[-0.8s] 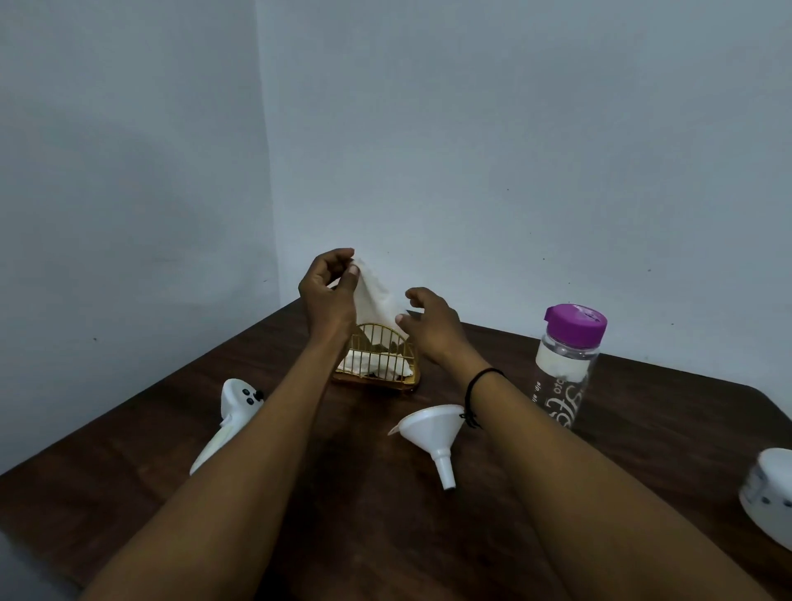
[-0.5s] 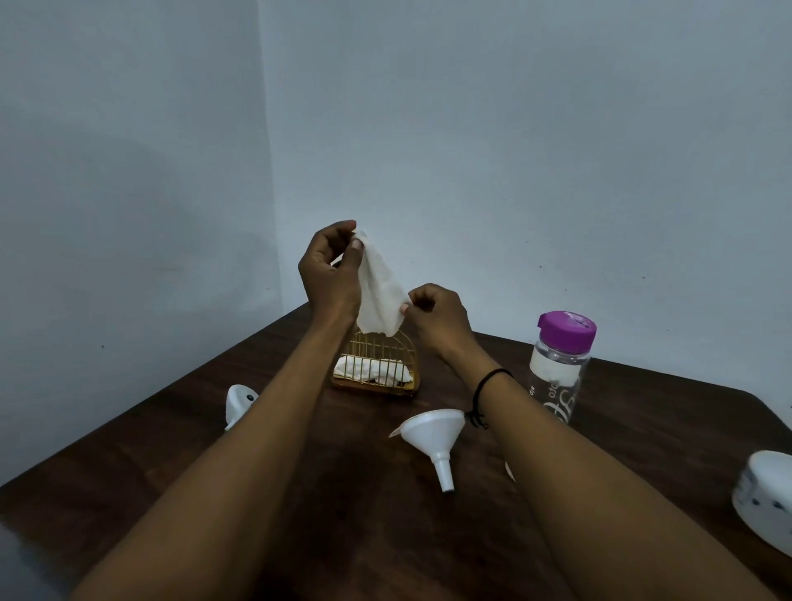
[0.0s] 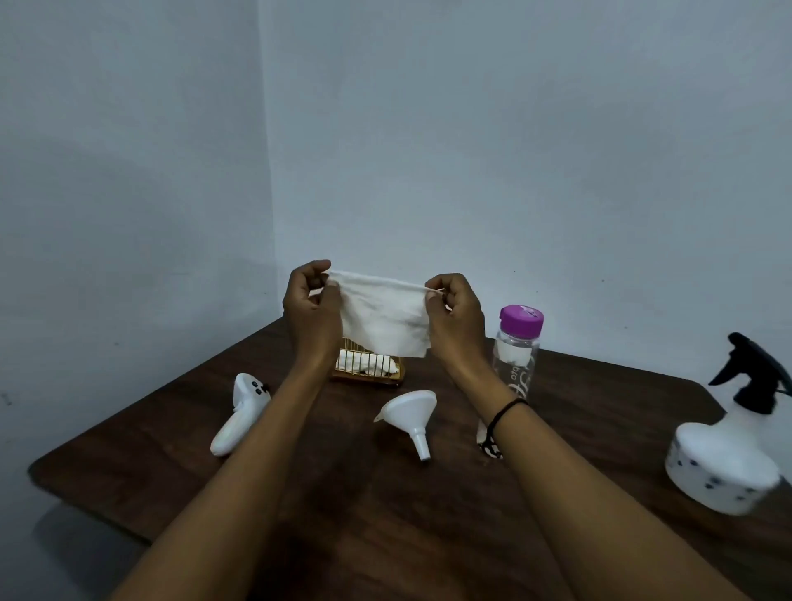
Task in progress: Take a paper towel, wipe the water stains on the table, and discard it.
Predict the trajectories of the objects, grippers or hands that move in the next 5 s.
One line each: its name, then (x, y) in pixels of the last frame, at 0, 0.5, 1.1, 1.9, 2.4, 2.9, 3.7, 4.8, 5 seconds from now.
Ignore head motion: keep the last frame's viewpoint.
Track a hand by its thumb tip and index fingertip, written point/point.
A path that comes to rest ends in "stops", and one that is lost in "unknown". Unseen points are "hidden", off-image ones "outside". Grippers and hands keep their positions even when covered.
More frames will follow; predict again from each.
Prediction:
white paper towel: (382, 313) (443, 406) (497, 470) (535, 471) (599, 523) (607, 520) (609, 516) (693, 522) (623, 529)
left hand: (329, 285)/(328, 265) (409, 380)/(399, 355) (450, 426)/(464, 421) (496, 437)/(493, 434) (535, 481)/(555, 479) (582, 502)/(583, 508) (580, 453)/(573, 460) (589, 464)/(585, 464) (593, 466)/(590, 467)
right hand: (434, 293)/(427, 287) (497, 364)/(488, 361) (542, 445)/(537, 417) (579, 467)/(566, 462) (667, 589)/(650, 570) (652, 575)/(591, 521) (631, 571)/(595, 510) (713, 580)/(683, 522) (652, 589)/(607, 524)

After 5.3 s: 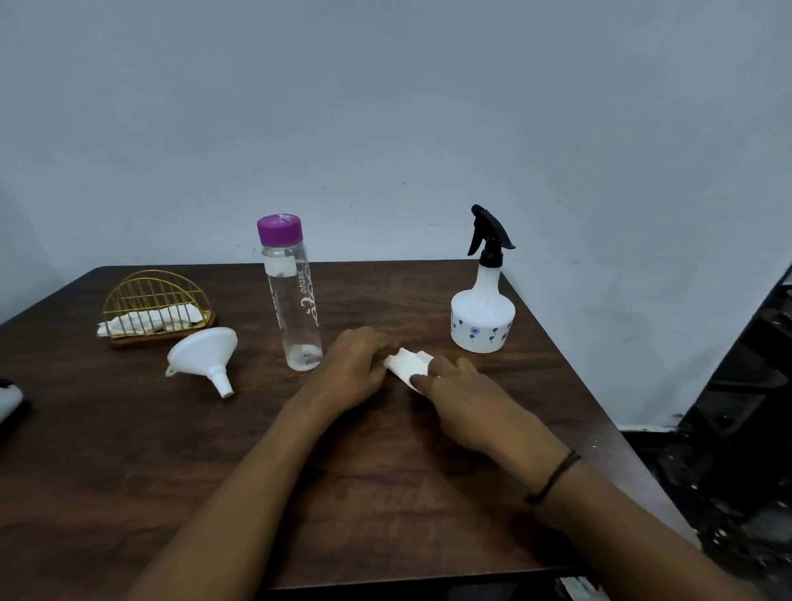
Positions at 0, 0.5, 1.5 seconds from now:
white paper towel: (410, 367) (438, 382) (737, 434)
left hand: (379, 364)/(395, 350) (409, 373)/(413, 373) (681, 397)/(682, 394)
right hand: (441, 398)/(413, 371) (454, 408)/(457, 397) outside

